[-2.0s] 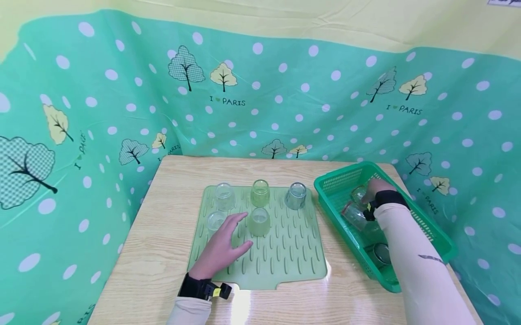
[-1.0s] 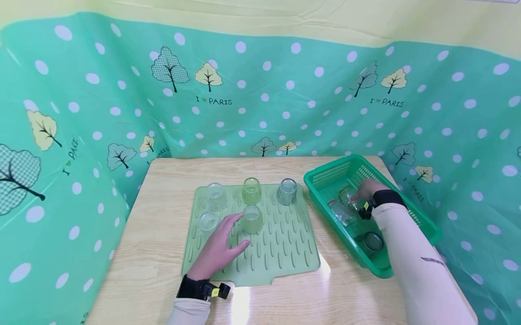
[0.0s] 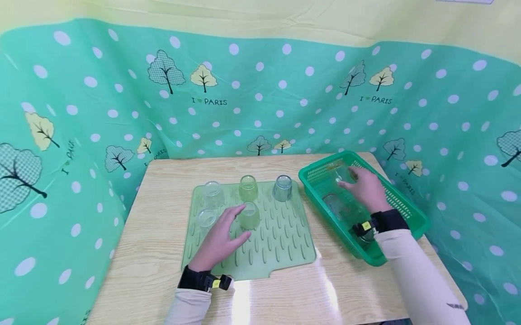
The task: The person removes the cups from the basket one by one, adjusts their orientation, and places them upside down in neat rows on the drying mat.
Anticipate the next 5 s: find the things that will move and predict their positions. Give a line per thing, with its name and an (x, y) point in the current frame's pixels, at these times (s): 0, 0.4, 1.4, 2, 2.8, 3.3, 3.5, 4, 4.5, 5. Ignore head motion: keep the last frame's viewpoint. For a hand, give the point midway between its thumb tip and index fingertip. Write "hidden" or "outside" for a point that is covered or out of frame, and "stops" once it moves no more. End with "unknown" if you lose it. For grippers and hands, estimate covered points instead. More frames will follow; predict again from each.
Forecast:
yellow glass cup: (339, 173) (318, 182) (285, 213) (281, 217) (283, 215) (286, 212) (288, 214) (289, 217) (291, 215) (292, 213)
left hand: (245, 220) (247, 218) (268, 211) (277, 216) (278, 213) (285, 212) (287, 215) (289, 218) (293, 213) (296, 211)
right hand: (343, 177) (321, 188) (290, 219) (286, 223) (295, 245) (295, 246) (295, 247) (295, 247) (296, 247) (327, 205)

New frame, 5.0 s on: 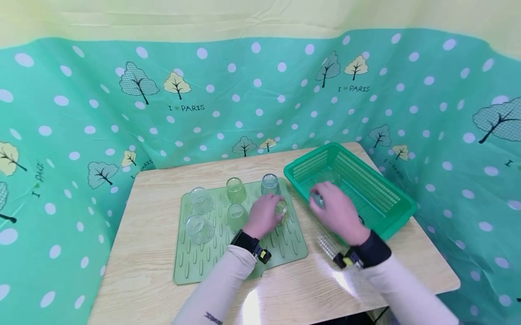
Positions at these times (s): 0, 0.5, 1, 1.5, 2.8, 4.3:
left hand: (281, 208) (272, 209) (210, 202) (186, 198) (193, 213) (195, 213)
right hand: (308, 199) (320, 193) (317, 206) (319, 204) stops

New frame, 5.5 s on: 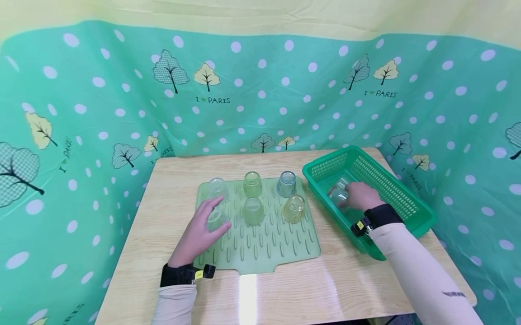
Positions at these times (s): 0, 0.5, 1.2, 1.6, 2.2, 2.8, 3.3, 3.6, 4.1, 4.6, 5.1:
pink glass cup: (339, 197) (299, 196) (260, 229) (254, 232) (237, 239) (213, 246) stops
left hand: (223, 211) (234, 212) (254, 222) (252, 231) (236, 235) (213, 239) (212, 240) (211, 240) (211, 237) (229, 211) (257, 207)
right hand: (340, 199) (302, 201) (261, 235) (254, 239) (272, 249) (273, 248) (272, 247) (273, 248) (274, 249) (282, 222) (334, 175)

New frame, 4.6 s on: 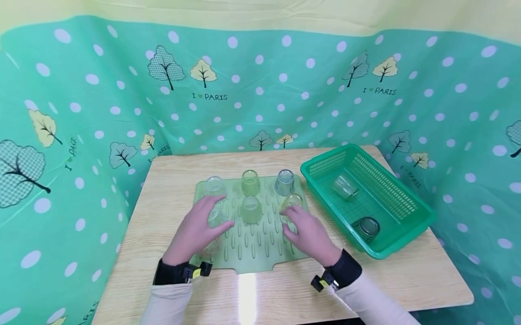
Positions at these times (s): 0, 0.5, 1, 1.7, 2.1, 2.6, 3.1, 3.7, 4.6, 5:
pale green glass cup: (345, 187) (344, 186) (342, 185) (341, 181) (340, 181) (340, 184) (340, 190) (339, 192) stops
left hand: (226, 211) (255, 206) (270, 262) (264, 254) (266, 258) (268, 256) (270, 254) (265, 247) (263, 241) (261, 236)
right hand: (279, 221) (333, 174) (347, 182) (346, 177) (345, 177) (343, 182) (344, 189) stops

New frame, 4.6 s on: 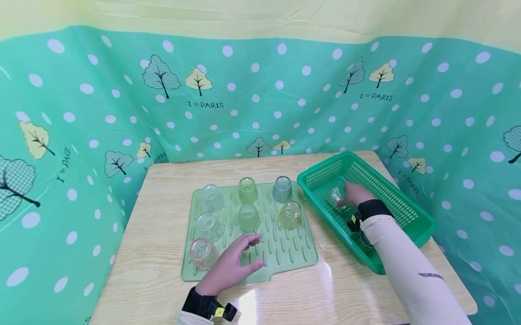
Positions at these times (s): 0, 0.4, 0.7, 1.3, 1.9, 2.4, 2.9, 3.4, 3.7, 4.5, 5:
pale green glass cup: (337, 198) (335, 201) (338, 202) (338, 195) (326, 209) (304, 223) (267, 248) (257, 249) (256, 250) (251, 248) (250, 248)
right hand: (339, 194) (339, 197) (341, 201) (341, 192) (325, 208) (303, 217) (267, 240) (256, 246) (253, 247) (291, 238) (339, 209)

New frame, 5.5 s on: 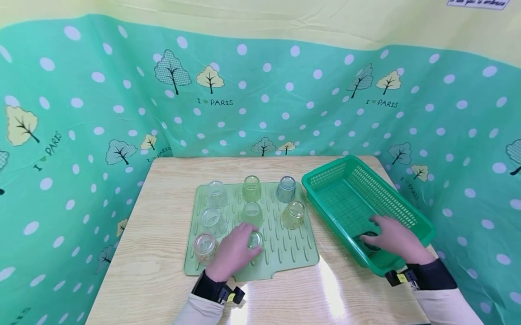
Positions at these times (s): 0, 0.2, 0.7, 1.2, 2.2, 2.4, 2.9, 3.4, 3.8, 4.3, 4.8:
dark grey glass cup: (370, 242) (368, 241) (365, 234) (368, 217) (366, 217) (367, 217) (366, 218) (366, 218) (365, 218) (366, 218) (352, 200)
left hand: (257, 241) (256, 241) (255, 239) (260, 237) (265, 225) (264, 222) (257, 216) (258, 215) (258, 218) (260, 219) (268, 215)
right hand: (366, 232) (365, 236) (367, 232) (370, 212) (366, 209) (366, 209) (366, 209) (366, 209) (365, 210) (368, 210) (354, 200)

